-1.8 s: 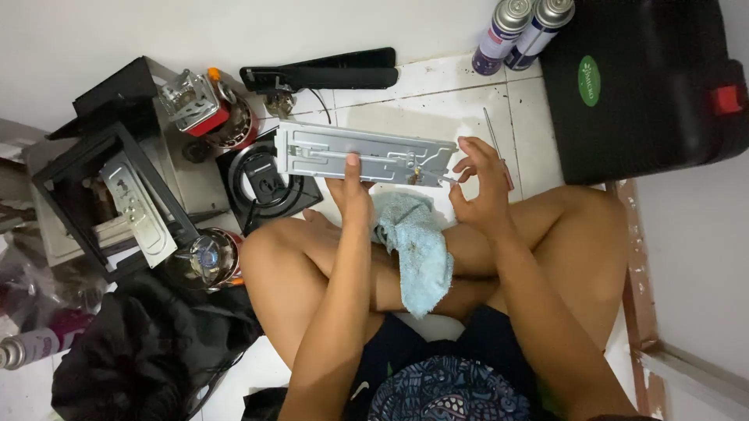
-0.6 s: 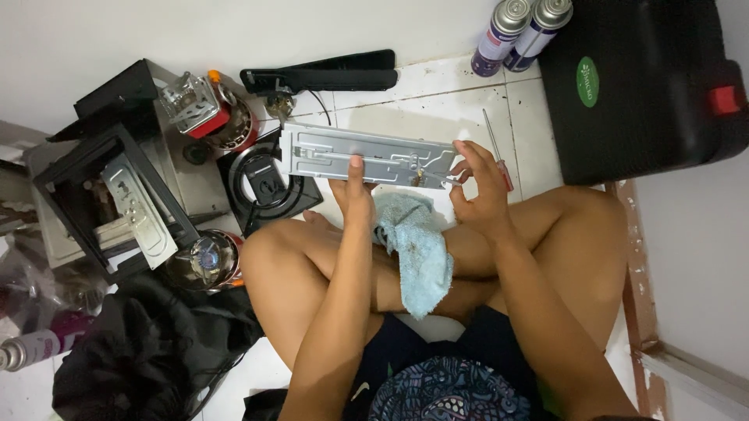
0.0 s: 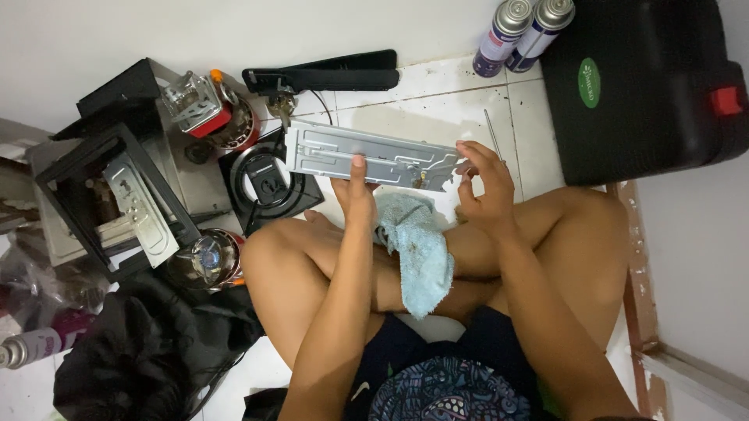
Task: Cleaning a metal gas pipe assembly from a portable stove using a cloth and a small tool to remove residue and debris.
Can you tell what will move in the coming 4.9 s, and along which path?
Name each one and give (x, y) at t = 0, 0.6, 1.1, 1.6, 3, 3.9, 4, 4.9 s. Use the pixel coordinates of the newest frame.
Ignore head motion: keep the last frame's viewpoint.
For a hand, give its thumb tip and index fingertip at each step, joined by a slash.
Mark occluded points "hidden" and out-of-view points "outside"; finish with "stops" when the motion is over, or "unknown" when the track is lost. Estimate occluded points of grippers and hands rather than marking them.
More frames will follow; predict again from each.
silver metal stove tray with gas valve: (373, 157) (365, 155) (363, 155) stops
left hand: (359, 156)/(344, 151) (345, 152)/(343, 152) (343, 154)/(341, 154) (336, 156)/(341, 155) stops
right hand: (465, 175)/(460, 145) (442, 187)/(461, 145) (432, 186)/(460, 145) (430, 188)/(449, 168) (426, 192)/(443, 168) (424, 194)/(437, 173) (422, 194)/(438, 172) (432, 189)/(455, 163)

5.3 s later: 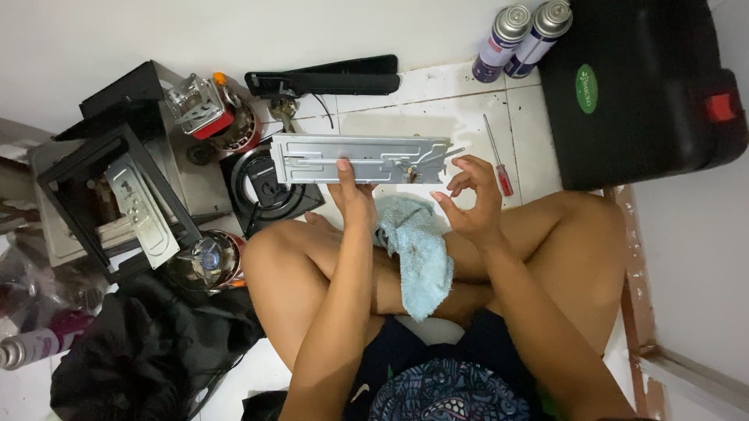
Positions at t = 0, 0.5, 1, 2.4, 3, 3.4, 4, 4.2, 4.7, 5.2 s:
left hand: (336, 159)/(342, 160) (339, 158)/(344, 159) (342, 159)/(347, 159) (348, 158)/(349, 153) (348, 158)/(350, 154) (342, 158)/(348, 156) (338, 155)/(341, 154) (341, 155)/(341, 154) (352, 155)/(344, 154) (353, 156)/(346, 155)
right hand: (433, 191)/(460, 159) (428, 194)/(468, 146) (428, 189)/(466, 144) (438, 182)/(462, 161) (441, 182)/(459, 174) (437, 182)/(456, 173) (442, 187)/(457, 165) (449, 185)/(458, 156) (456, 186)/(458, 152) (460, 184)/(458, 152)

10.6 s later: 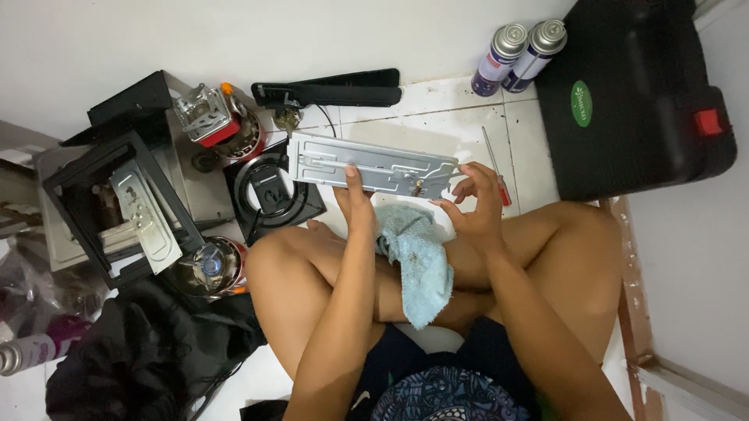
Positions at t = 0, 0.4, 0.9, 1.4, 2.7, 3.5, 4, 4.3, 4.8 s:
right hand: (436, 197)/(463, 165) (437, 197)/(464, 166) (437, 197)/(464, 167) (437, 198)/(464, 168) (438, 191)/(452, 183) (455, 193)/(466, 159) stops

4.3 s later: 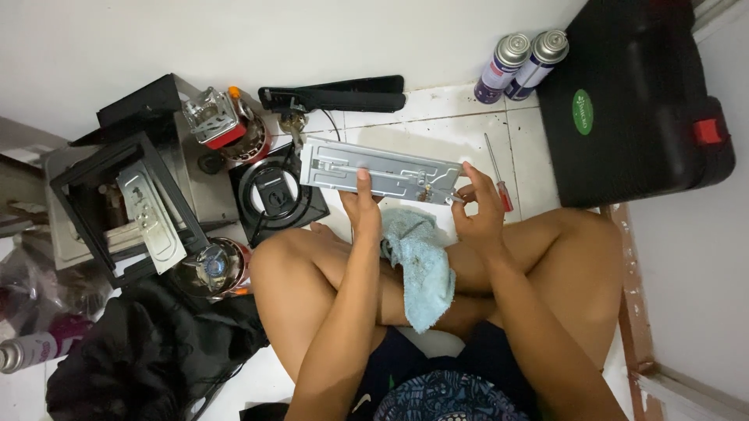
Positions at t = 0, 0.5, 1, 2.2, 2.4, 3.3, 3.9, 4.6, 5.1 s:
left hand: (361, 171)/(343, 167) (361, 170)/(345, 167) (359, 171)/(345, 167) (335, 172)/(341, 168) (334, 172)/(342, 167) (337, 175)/(339, 171) (350, 176)/(347, 172) stops
right hand: (460, 197)/(466, 164) (461, 196)/(465, 163) (459, 195)/(465, 168) (428, 208)/(446, 191) (426, 211)/(442, 193) (426, 209)/(448, 189) (435, 201)/(474, 165) (436, 201)/(462, 182) (436, 200)/(455, 193)

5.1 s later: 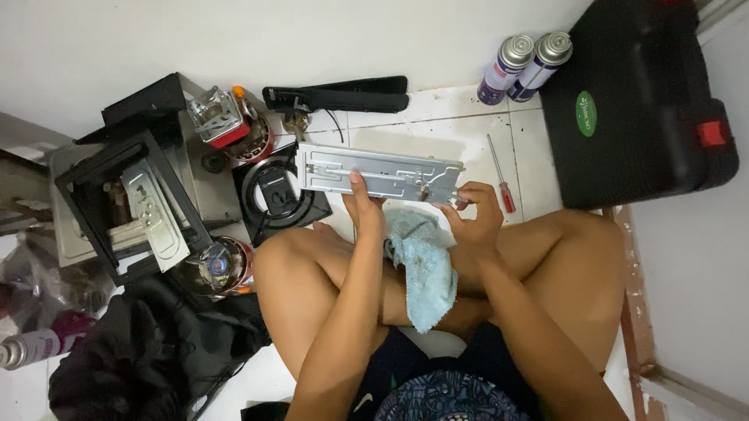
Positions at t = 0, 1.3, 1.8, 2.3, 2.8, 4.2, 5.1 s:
silver metal stove tray with gas valve: (380, 173) (381, 168) (375, 170) (374, 173) (378, 177) (406, 197) (342, 167)
left hand: (350, 176)/(349, 169) (358, 166)/(345, 165) (344, 169)/(341, 168) (338, 173)/(341, 168) (342, 176)/(346, 171) (366, 167)/(398, 165) (317, 154)/(337, 156)
right hand: (439, 199)/(459, 192) (456, 197)/(464, 163) (453, 198)/(465, 167) (454, 194)/(455, 175) (466, 187)/(450, 179) (442, 203)/(415, 211) (454, 216)/(457, 226)

